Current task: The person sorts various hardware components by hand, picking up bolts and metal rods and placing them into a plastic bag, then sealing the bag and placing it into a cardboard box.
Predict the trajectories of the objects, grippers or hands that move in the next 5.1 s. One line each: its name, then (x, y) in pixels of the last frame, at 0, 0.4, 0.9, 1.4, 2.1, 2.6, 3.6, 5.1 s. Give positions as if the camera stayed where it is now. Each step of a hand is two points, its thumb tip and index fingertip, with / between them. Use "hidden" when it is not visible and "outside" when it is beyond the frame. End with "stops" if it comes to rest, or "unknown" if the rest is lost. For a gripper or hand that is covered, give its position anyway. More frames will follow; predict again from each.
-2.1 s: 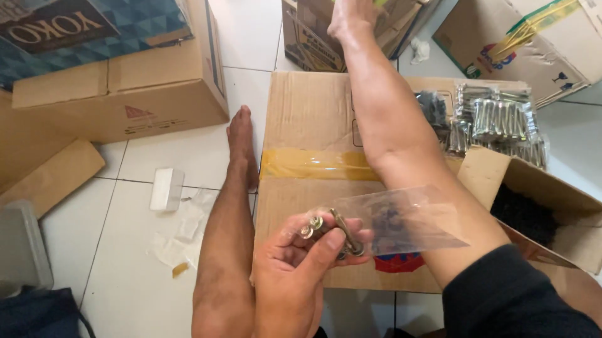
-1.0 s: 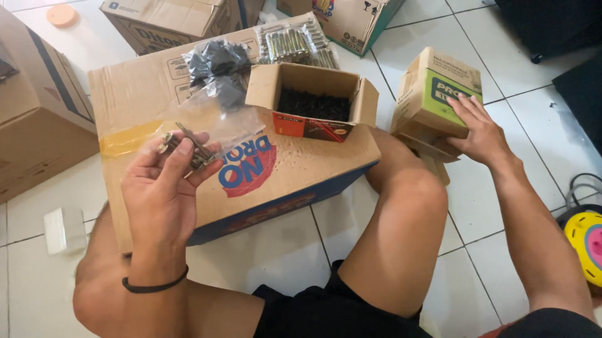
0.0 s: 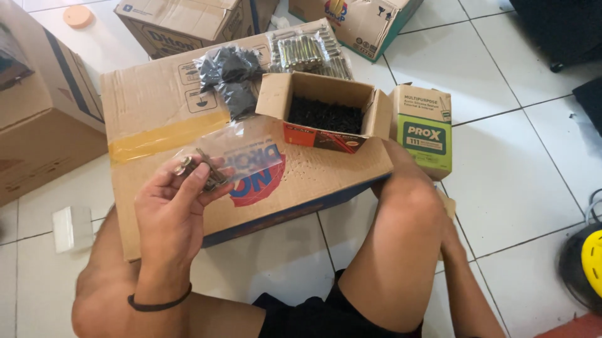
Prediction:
clear plastic bag of bolts: (224, 161) (227, 160) (224, 163) (227, 162) (216, 145) (219, 150) (236, 152) (229, 147)
small open blue box of bolts: (446, 205) (460, 207) (424, 123) (431, 151) stops
long brass-coloured bolt: hidden hidden hidden hidden hidden hidden (437, 146) (258, 127)
left hand: (197, 171)/(200, 161) (203, 172)/(207, 160) (200, 171)/(203, 160) (201, 168)/(205, 158) (191, 154)/(192, 145) (196, 157)/(198, 147) (207, 163)/(211, 149) (202, 156)/(207, 141)
right hand: (424, 209)/(452, 196) (487, 206)/(489, 194) (453, 123)/(448, 113) (443, 137)/(450, 126) (421, 135)/(424, 130) (428, 154)/(430, 148) (442, 150)/(445, 139) (274, 110)/(275, 103)

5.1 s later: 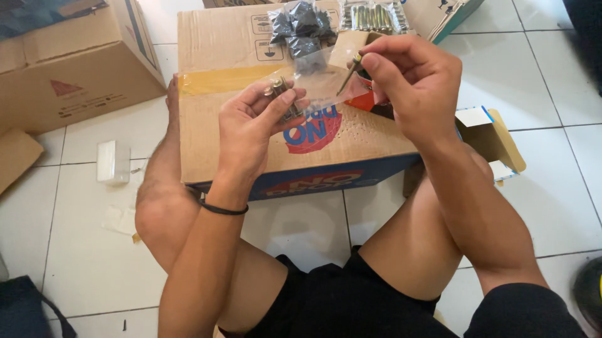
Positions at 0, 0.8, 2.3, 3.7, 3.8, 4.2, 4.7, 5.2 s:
clear plastic bag of bolts: (310, 94) (316, 99) (311, 102) (311, 97) (311, 97) (317, 98) (318, 103) (322, 103)
long brass-coloured bolt: (349, 75) (319, 101) hidden hidden hidden hidden hidden hidden
left hand: (287, 97)/(289, 86) (305, 105)/(307, 86) (305, 108)/(305, 87) (297, 112)/(296, 94) (297, 113)/(299, 96) (299, 114)/(303, 99) stops
right hand: (371, 60)/(371, 54) (335, 102)/(324, 82) (350, 95)/(335, 78) (482, 160)/(483, 156) (483, 163)/(483, 158) (471, 161)/(472, 157) (467, 152)/(468, 148) (469, 149)/(466, 146)

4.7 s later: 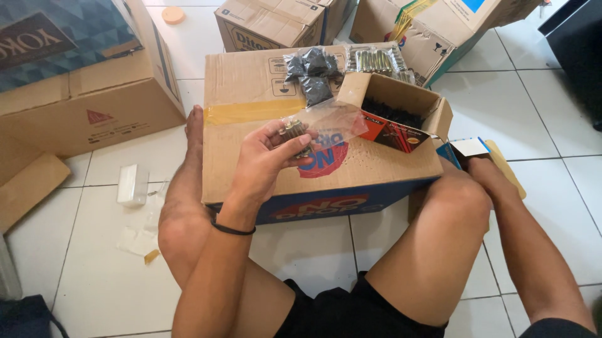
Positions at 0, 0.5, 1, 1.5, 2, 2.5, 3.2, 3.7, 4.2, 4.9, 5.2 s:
clear plastic bag of bolts: (318, 127) (322, 126) (321, 126) (319, 125) (315, 121) (316, 122) (320, 138) (324, 136) (318, 138) (322, 147) (320, 146)
long brass-coloured bolt: hidden hidden (482, 149) (469, 138) (398, 93) (351, 116) hidden hidden hidden hidden hidden
left hand: (303, 137)/(305, 126) (305, 137)/(308, 125) (306, 138)/(309, 124) (302, 136)/(306, 124) (297, 133)/(300, 121) (299, 130)/(304, 119) (313, 140)/(318, 126) (315, 136)/(320, 127) (311, 141)/(315, 131) (311, 144)/(317, 134) (312, 146)/(320, 137)
right hand: (462, 172)/(464, 168) (465, 169)/(461, 167) (484, 157)/(489, 153) (489, 151)/(491, 147) (411, 104)/(410, 89) (368, 123)/(357, 107) (342, 145)/(339, 129) (348, 150)/(344, 142) (350, 147)/(344, 144) (362, 158)/(336, 147) (356, 165)/(327, 144)

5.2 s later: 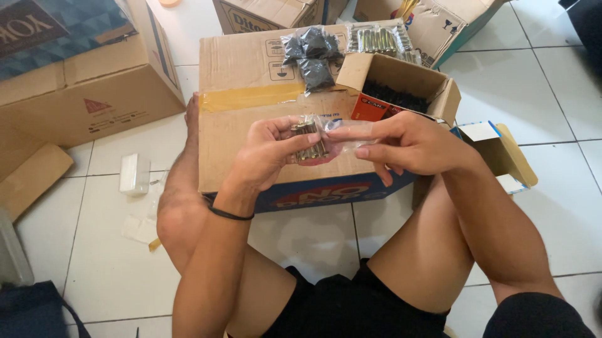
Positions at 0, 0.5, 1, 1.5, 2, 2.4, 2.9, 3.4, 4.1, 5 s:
clear plastic bag of bolts: (322, 137) (321, 136) (329, 132) (326, 136) (328, 124) (326, 122) (328, 124) (328, 124) (327, 123) (317, 114)
long brass-coloured bolt: hidden hidden hidden hidden hidden hidden hidden hidden (525, 63) (378, 76)
left hand: (314, 137)/(322, 127) (316, 137)/(323, 127) (314, 138)/(324, 126) (318, 137)/(324, 131) (308, 132)/(312, 123) (306, 134)/(311, 120) (309, 134)/(313, 119) (308, 130)/(313, 120) (308, 136)/(312, 122) (295, 121)/(299, 110)
right hand: (360, 156)/(329, 135) (357, 151)/(333, 142) (363, 149)/(342, 139) (352, 156)/(340, 150) (498, 89)/(496, 86) (481, 171)/(479, 167) (471, 166)/(471, 161) (480, 160)/(481, 153) (544, 73)/(544, 62) (388, 67)/(407, 62)

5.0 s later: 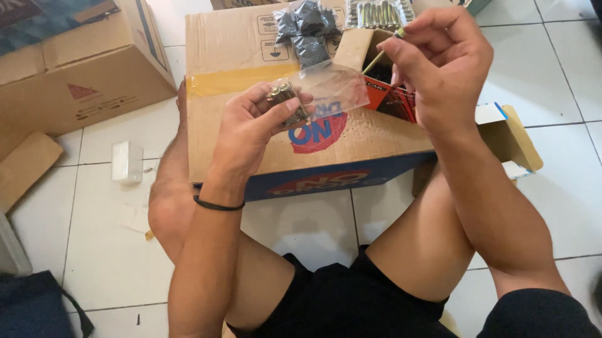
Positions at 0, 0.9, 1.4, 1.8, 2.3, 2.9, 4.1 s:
clear plastic bag of bolts: (315, 96) (310, 102) (309, 105) (294, 105) (282, 97) (287, 99) (296, 93)
long brass-coloured bolt: (382, 53) (322, 101) hidden hidden hidden hidden hidden
left hand: (291, 104)/(295, 91) (301, 109)/(306, 96) (299, 109)/(303, 93) (287, 110)/(289, 95) (270, 103)/(272, 88) (274, 104)/(276, 91) (280, 102)/(282, 85)
right hand: (394, 42)/(415, 36) (347, 91)/(333, 83) (351, 107)/(342, 98) (514, 22)/(495, 22) (465, 136)/(471, 135) (459, 139)/(465, 132) (385, 48)/(372, 11)

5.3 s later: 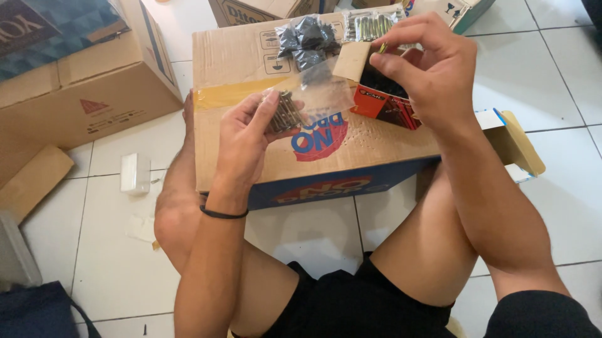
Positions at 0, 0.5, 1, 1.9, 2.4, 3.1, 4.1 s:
clear plastic bag of bolts: (306, 103) (307, 103) (304, 103) (305, 108) (303, 109) (307, 114) (311, 114)
long brass-coloured bolt: (379, 54) (359, 56) (332, 96) (316, 111) hidden hidden hidden
left hand: (272, 96)/(288, 97) (269, 93)/(287, 93) (274, 95)/(289, 93) (287, 102)/(299, 100) (287, 102)/(300, 98) (301, 118)/(302, 106) (290, 114)/(308, 104)
right hand: (379, 57)/(382, 46) (370, 64)/(364, 55) (359, 80)/(340, 88) (331, 117)/(323, 97) (334, 108)/(329, 101) (341, 132)/(344, 121) (342, 116)/(337, 117)

